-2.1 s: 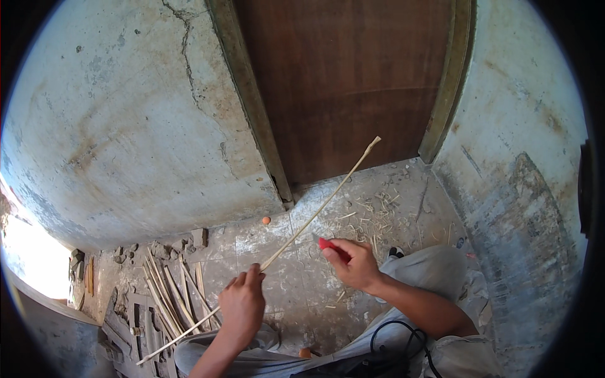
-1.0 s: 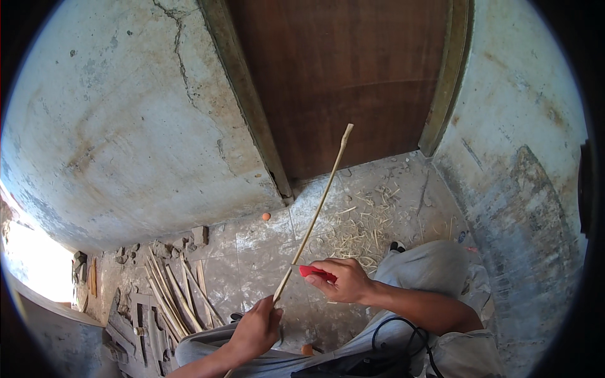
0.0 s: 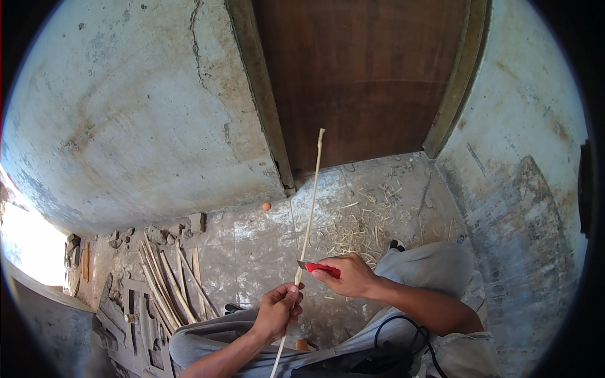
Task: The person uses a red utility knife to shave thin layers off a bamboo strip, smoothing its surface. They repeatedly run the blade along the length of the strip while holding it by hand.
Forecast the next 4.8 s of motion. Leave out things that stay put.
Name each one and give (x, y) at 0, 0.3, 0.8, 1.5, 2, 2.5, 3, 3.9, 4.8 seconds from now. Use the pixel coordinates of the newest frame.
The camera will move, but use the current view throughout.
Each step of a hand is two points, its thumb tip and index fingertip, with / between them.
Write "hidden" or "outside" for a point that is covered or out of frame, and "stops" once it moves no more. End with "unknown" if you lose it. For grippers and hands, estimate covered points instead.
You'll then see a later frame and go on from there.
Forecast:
long bamboo strip: (303, 253) (308, 251) (309, 248) (310, 253) (319, 252) (311, 248) (304, 251) (305, 248) (313, 249)
red utility knife: (320, 269) (319, 273) (322, 266) (329, 251) (348, 220) (357, 209) (320, 267) (320, 268) (324, 261)
left hand: (296, 288)/(304, 287) (298, 288)/(306, 285) (299, 288)/(302, 280) (301, 291)/(305, 286) (301, 303)/(307, 297) (296, 296)/(298, 290) (297, 291)/(295, 288) (297, 285)/(304, 284) (300, 290)/(310, 286)
right hand: (316, 277)/(317, 266) (315, 279)/(318, 270) (318, 274)/(321, 265) (324, 257)/(330, 250) (346, 221)/(349, 219) (359, 216)/(354, 221) (316, 275)/(318, 264) (317, 275)/(320, 267) (321, 267)/(326, 260)

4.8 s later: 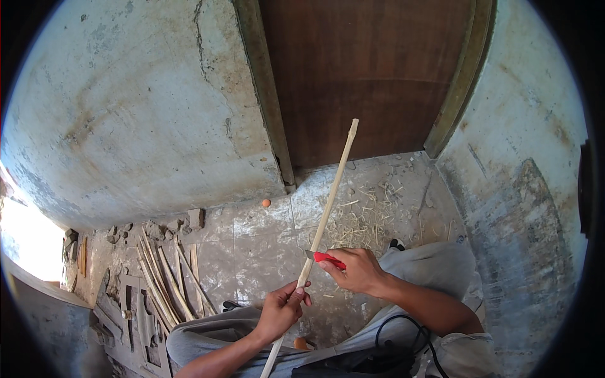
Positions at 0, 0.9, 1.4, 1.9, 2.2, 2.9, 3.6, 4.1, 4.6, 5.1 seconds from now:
long bamboo strip: (315, 247) (326, 251) (329, 248) (337, 247) (347, 248) (357, 253) (350, 257) stops
red utility knife: (326, 259) (357, 215) (363, 206) (378, 193) (397, 183) (424, 171) (427, 171) (424, 174) (426, 170) (430, 169)
left hand: (302, 288)/(311, 284) (306, 300)/(313, 293) (306, 304)/(311, 297) (307, 309)/(311, 303) (311, 314)/(314, 310) (304, 318)/(309, 312) (303, 319)/(307, 311) (303, 317)/(302, 307) (303, 318)/(314, 318) (303, 319)/(306, 313)
right hand: (323, 265)/(328, 258) (350, 219)/(355, 216) (358, 207)/(365, 209) (375, 193)/(380, 199) (393, 182)/(397, 190) (421, 171)/(425, 171) (424, 172)/(428, 171) (421, 174)/(427, 175) (424, 170)/(430, 177) (416, 174)/(427, 169)

